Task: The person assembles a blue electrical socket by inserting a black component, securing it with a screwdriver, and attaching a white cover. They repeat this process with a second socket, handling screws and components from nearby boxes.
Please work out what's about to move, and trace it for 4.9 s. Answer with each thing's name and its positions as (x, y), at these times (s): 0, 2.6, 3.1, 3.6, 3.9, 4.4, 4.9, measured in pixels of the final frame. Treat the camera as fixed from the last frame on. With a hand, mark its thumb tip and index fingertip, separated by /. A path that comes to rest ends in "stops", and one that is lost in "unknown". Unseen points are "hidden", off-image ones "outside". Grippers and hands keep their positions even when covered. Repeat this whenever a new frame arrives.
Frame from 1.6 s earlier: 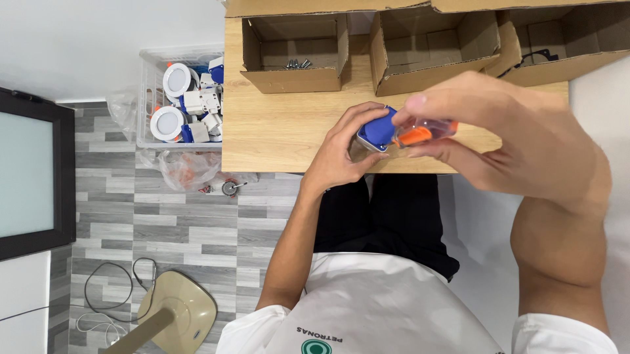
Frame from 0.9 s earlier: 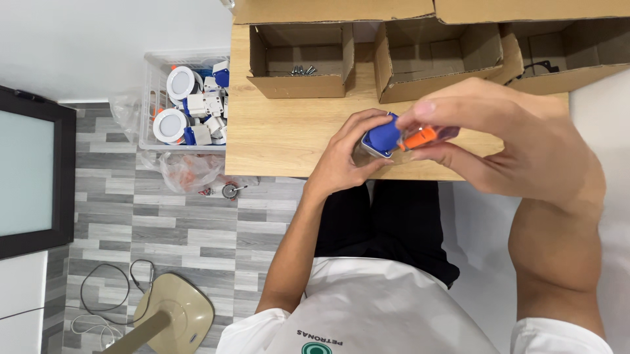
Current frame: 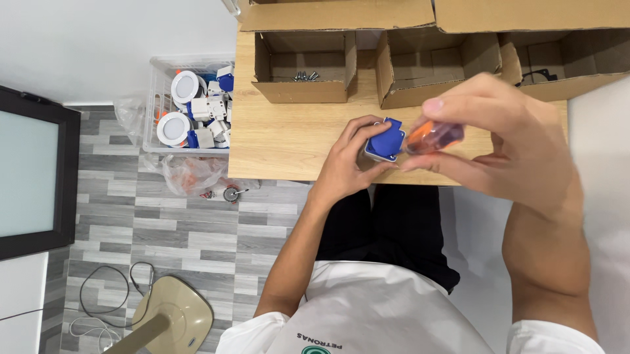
orange-handled screwdriver: (425, 139) (383, 82) (394, 79) (454, 144) (473, 185) (461, 216) (468, 237)
small metal screw: hidden hidden (306, 48) (343, 110) (364, 160) (357, 210) (358, 226)
right hand: (405, 167)/(432, 108) (407, 94)/(428, 78) (424, 99)/(468, 82) (505, 164)/(547, 155) (525, 200)/(561, 194) (517, 226)/(546, 214) (527, 251)/(561, 241)

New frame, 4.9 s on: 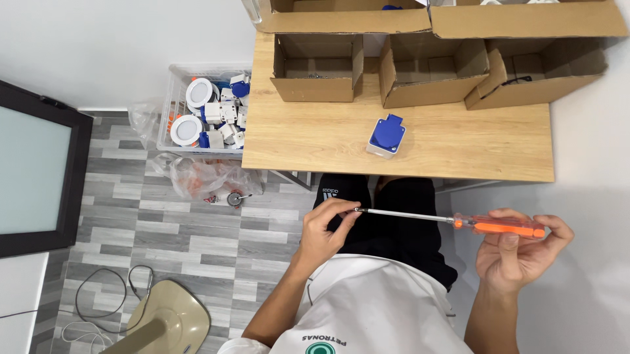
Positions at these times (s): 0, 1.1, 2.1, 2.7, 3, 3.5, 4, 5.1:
orange-handled screwdriver: (458, 221) (452, 223) (329, 183) (305, 142) (315, 123) (329, 106) (342, 107) (356, 74)
small metal screw: (358, 209) (360, 233) (358, 193) (363, 130) (366, 106) (368, 82) (368, 83) (375, 62)
left hand: (358, 212)/(359, 205) (363, 236)/(363, 230) (349, 193)/(338, 181) (305, 155)/(295, 126) (303, 129)/(316, 112) (271, 96)/(328, 108) (318, 95)/(349, 107) (349, 89)/(354, 55)
right hand: (510, 231)/(540, 221) (498, 230)/(524, 216) (383, 299)/(366, 280) (364, 286)/(362, 290) (390, 268)/(386, 289) (390, 170)/(412, 119) (374, 160)/(389, 115) (375, 160)/(389, 116)

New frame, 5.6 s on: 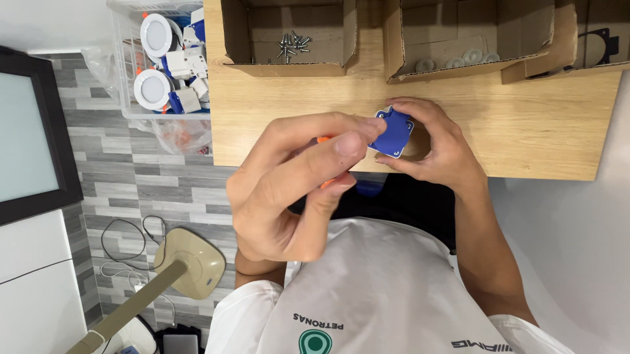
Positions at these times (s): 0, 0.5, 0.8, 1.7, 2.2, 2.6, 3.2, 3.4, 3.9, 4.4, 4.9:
orange-handled screwdriver: (333, 164) (342, 170) (344, 172) (351, 190) (361, 182) (372, 198) (367, 169) (372, 172) (377, 175) (369, 173) (384, 184)
left hand: (334, 167)/(347, 146) (347, 161)/(347, 133) (388, 169)/(347, 130) (337, 199)/(362, 151) (342, 165)/(355, 156) (379, 166)/(369, 172) (359, 170)/(387, 170) (406, 176)/(384, 171) (398, 176)/(403, 185) (384, 187)/(394, 183) (377, 160)/(389, 172)

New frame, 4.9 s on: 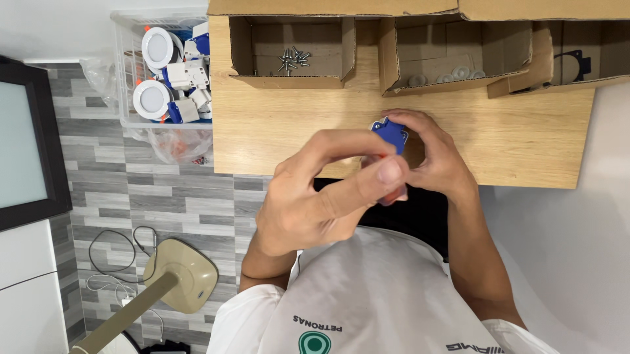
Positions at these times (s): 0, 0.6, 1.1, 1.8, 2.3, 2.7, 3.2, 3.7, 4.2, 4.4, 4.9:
orange-handled screwdriver: (386, 181) (400, 174) (397, 179) (404, 179) (396, 175) (391, 178) (390, 176) (389, 180) (403, 184) (403, 176) (407, 171)
left hand: (378, 161)/(392, 166) (370, 157)/(404, 164) (377, 156)/(400, 158) (383, 149)/(409, 155) (375, 160)/(409, 170) (401, 166)/(406, 169) (371, 164)/(404, 174) (367, 164)/(402, 168) (384, 174)/(410, 181) (380, 171)/(409, 174) (377, 158)/(401, 166)
right hand: (384, 164)/(389, 118) (386, 167)/(391, 118) (393, 176)/(391, 116) (383, 171)/(389, 118) (381, 179)/(389, 118) (383, 164)/(389, 117) (381, 167)/(391, 117) (383, 165)/(391, 118) (383, 164)/(389, 118) (389, 164)/(390, 118) (385, 174)/(392, 116)

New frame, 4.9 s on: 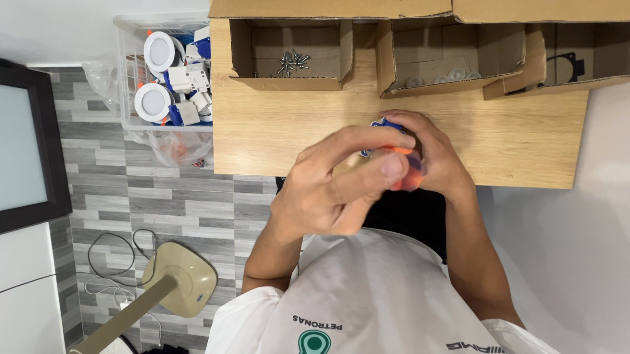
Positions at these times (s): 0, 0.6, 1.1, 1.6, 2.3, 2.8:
blue and white electrical socket: (386, 130) (386, 132) (383, 140) (380, 143) (399, 144) (415, 161)
orange-handled screwdriver: (403, 168) (391, 181) (408, 203) (352, 198) (344, 137) (334, 115)
small metal screw: hidden hidden hidden (365, 154) (379, 155) hidden
left hand: (374, 157)/(396, 163) (380, 178)/(391, 143) (396, 186)/(423, 185) (358, 225)/(373, 170) (337, 133)/(364, 118) (361, 122)/(371, 105)
right hand: (383, 175)/(390, 118) (385, 162)/(392, 119) (387, 159)/(389, 117) (374, 167)/(387, 117) (383, 164)/(404, 113) (404, 180)/(437, 141)

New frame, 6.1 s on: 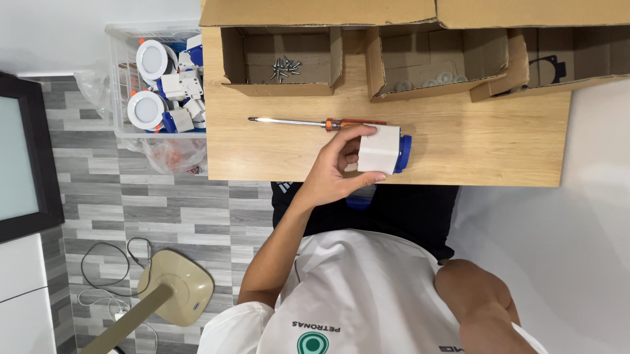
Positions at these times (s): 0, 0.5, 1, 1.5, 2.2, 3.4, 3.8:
blue and white electrical socket: (384, 149) (384, 150) (357, 160) (350, 182) (149, 114) hidden hidden
left hand: (383, 179)/(374, 134) (381, 175)/(373, 134) (359, 183)/(339, 141) (340, 202)/(339, 154) (125, 108)/(143, 100) outside outside

